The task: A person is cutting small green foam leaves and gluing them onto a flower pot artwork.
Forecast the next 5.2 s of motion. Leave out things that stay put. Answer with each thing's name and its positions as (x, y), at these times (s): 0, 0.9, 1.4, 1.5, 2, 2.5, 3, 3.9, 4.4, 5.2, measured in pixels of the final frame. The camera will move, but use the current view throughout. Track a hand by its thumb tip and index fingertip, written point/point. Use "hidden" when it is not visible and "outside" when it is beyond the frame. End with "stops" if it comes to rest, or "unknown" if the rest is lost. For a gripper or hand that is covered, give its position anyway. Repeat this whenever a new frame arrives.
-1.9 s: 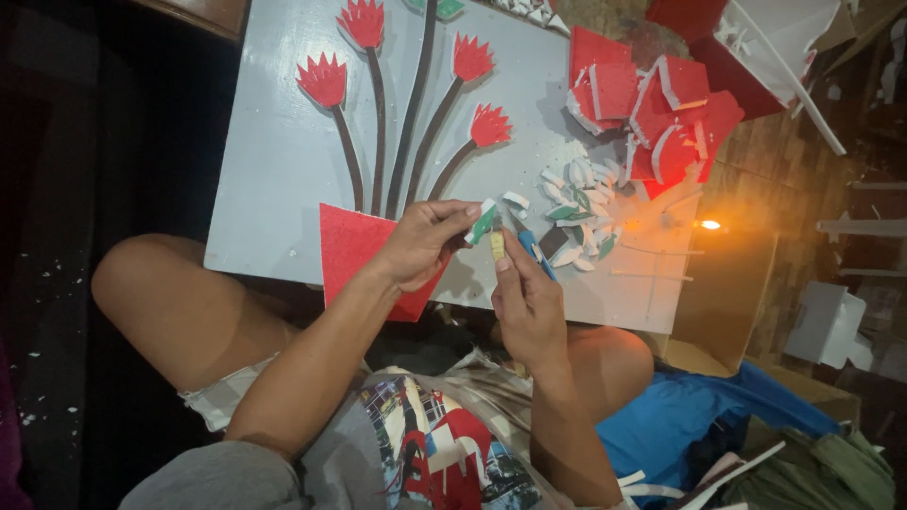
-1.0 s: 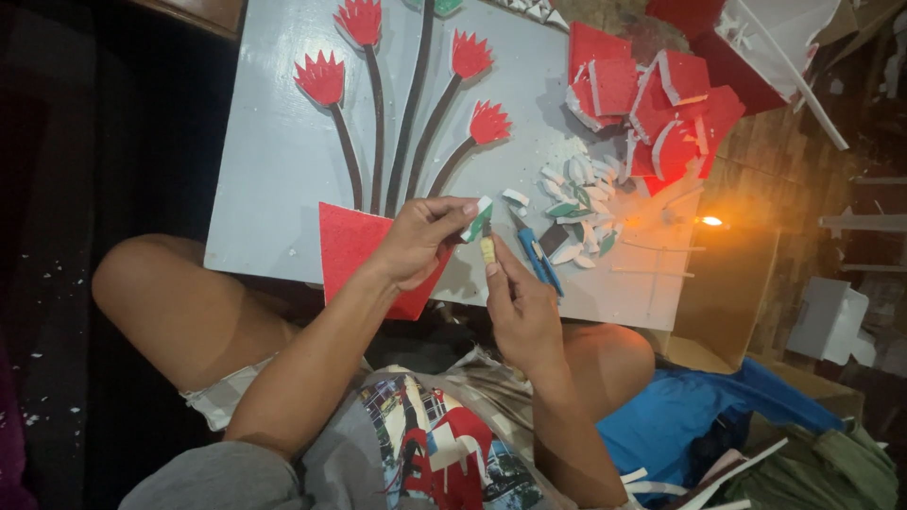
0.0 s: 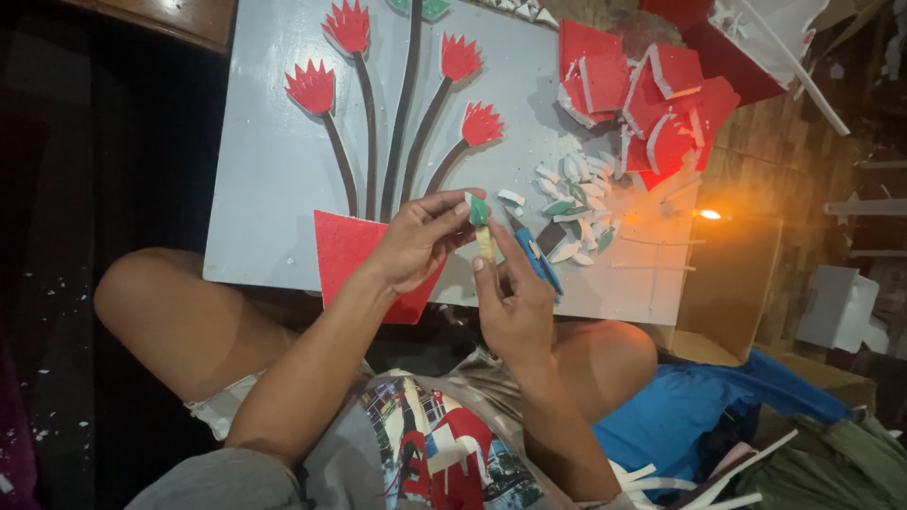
wooden-handled craft knife: (495, 276) (504, 290) (501, 287) (501, 287) (498, 289) (502, 294) (498, 291) (502, 289) (500, 291) (501, 283)
right hand: (484, 262)/(492, 222) (501, 277)/(494, 241) (498, 272)/(486, 239) (497, 271)/(487, 238) (494, 272)/(484, 239) (499, 279)/(489, 245) (496, 273)/(487, 239) (491, 275)/(495, 237) (490, 276)/(491, 238) (493, 268)/(492, 227)

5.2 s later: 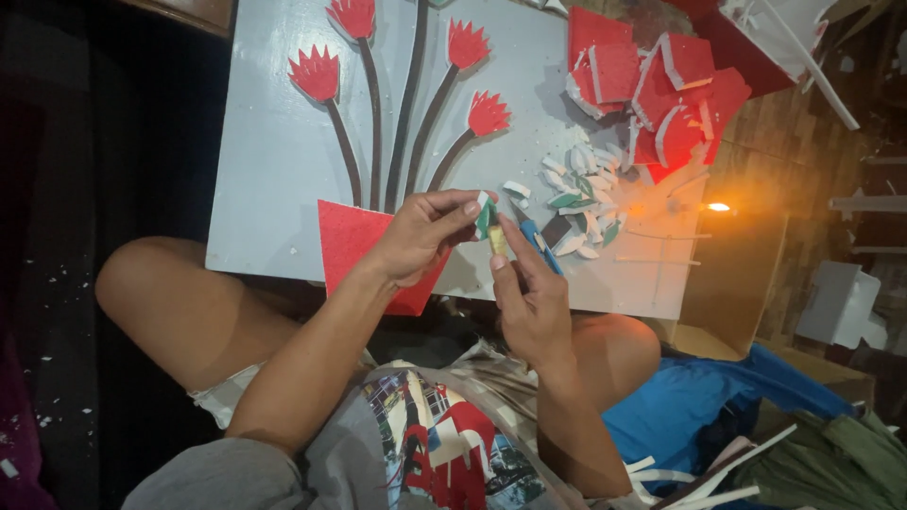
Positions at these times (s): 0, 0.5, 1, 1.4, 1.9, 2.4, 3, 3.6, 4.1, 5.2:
small green foam leaf: (483, 214) (482, 213) (480, 198) (486, 198) (494, 212) (494, 219) (497, 224) stops
wooden-handled craft knife: (506, 276) (510, 286) (521, 288) (527, 291) (526, 300) (522, 307) (519, 308) stops
left hand: (474, 209)/(490, 198) (472, 206)/(489, 195) (472, 183)/(490, 167) (488, 227)/(496, 173) (482, 214)/(503, 173) (481, 223)/(494, 194) (484, 229)/(497, 201) stops
right hand: (499, 260)/(498, 219) (504, 270)/(500, 228) (525, 277)/(526, 238) (535, 273)/(537, 236) (538, 244)/(523, 232) (526, 250)/(525, 221) (521, 248)/(518, 218) (516, 248)/(514, 215) (517, 252)/(515, 218) (520, 254)/(517, 222)

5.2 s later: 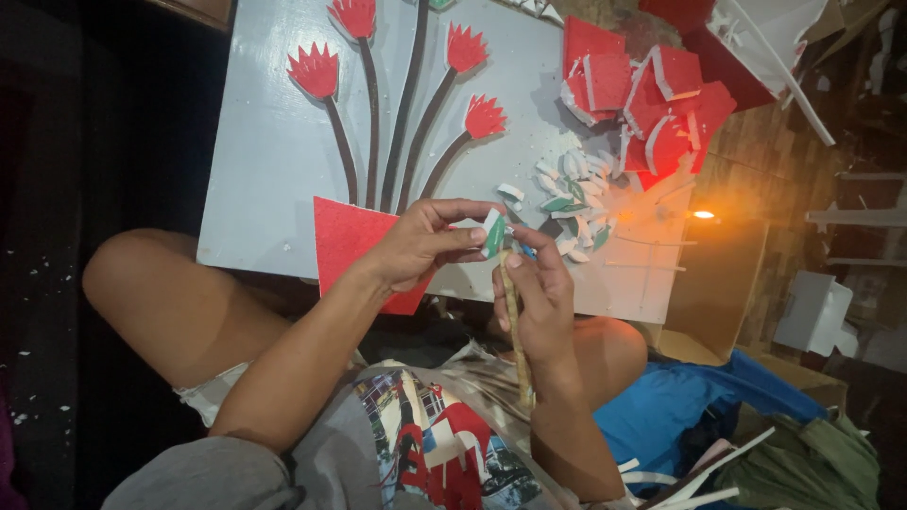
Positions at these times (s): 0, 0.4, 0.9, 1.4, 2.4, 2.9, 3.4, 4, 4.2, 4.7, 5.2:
right hand: (518, 260)/(515, 228) (515, 259)/(513, 228) (512, 261)/(511, 229) (521, 265)/(514, 231) (497, 267)/(510, 234) stops

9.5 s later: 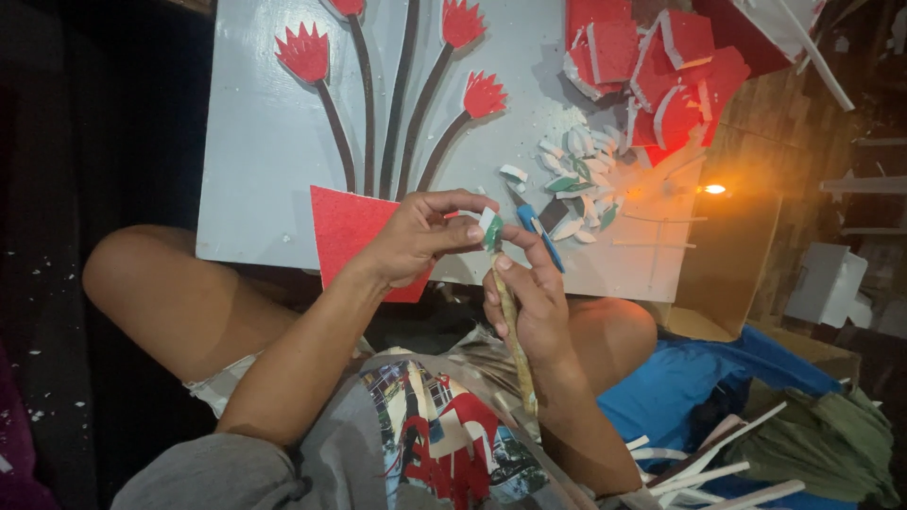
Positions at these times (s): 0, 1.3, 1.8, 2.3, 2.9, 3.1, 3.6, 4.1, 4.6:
wooden-handled craft knife: (512, 326) (518, 315) (518, 317) (518, 322) (519, 326) (526, 332) (521, 329) (528, 334) (528, 334)

